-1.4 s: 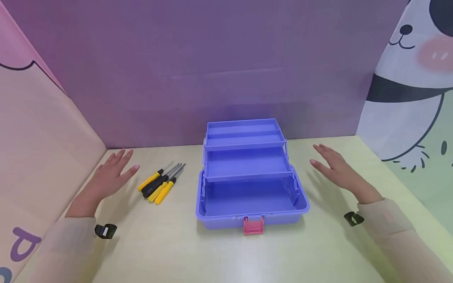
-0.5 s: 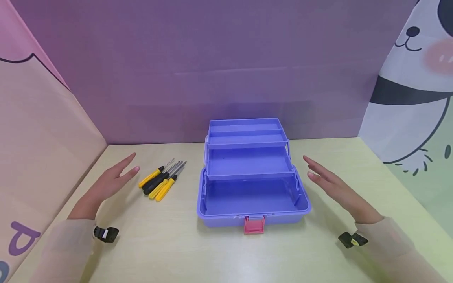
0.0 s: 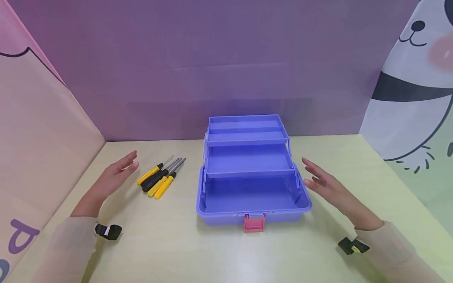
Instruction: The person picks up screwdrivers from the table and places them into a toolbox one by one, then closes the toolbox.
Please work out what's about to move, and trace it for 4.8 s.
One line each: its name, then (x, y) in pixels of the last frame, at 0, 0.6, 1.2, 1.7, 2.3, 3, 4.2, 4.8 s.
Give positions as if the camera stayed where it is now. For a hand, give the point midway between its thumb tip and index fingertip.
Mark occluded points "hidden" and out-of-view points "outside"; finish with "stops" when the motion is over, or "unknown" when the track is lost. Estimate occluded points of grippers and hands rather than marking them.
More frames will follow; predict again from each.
left hand: (135, 157) (135, 160) (138, 168) (140, 173) stops
right hand: (295, 169) (293, 182) (292, 190) stops

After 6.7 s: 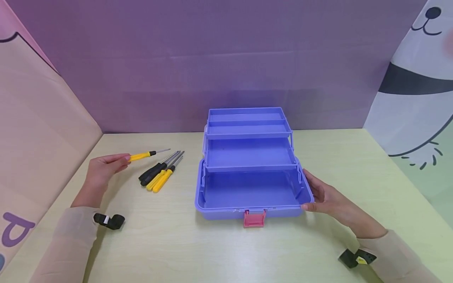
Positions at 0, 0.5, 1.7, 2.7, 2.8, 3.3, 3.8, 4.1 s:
yellow-handled screwdriver: (145, 155) (144, 149) (153, 140) (170, 139) (174, 140) (189, 142) (205, 146) (214, 149)
left hand: (128, 156) (126, 151) (131, 142) (148, 139) (152, 140) (169, 143) (184, 146) (192, 147)

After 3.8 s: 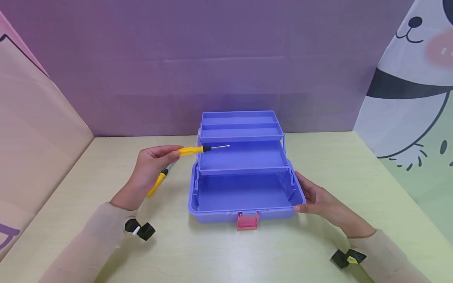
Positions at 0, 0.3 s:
yellow-handled screwdriver: (198, 149) (207, 151)

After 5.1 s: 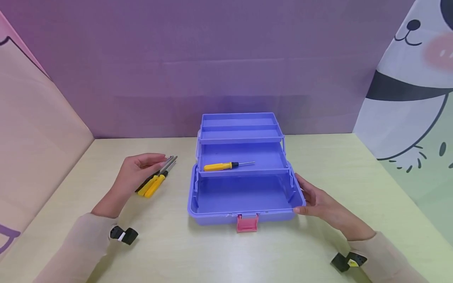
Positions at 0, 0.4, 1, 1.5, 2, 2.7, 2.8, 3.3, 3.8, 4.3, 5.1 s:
left hand: (161, 160) (152, 162) (143, 165) (138, 170) (138, 174) (139, 177) (139, 179) (138, 177) (137, 175) (136, 174) (133, 172)

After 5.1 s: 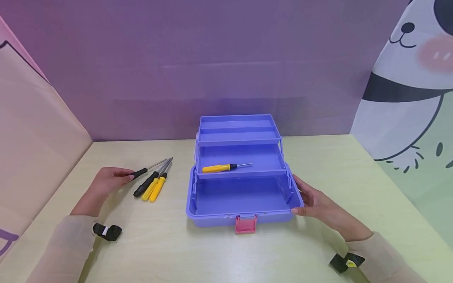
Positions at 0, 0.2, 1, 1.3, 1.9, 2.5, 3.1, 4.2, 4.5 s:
black-handled screwdriver: (143, 171) (141, 168) (144, 157) (149, 154) (164, 154) (171, 157) (182, 159) (204, 158) (211, 157)
left hand: (131, 175) (130, 172) (131, 161) (138, 159) (151, 159) (158, 160) (166, 161) (187, 161) (194, 159)

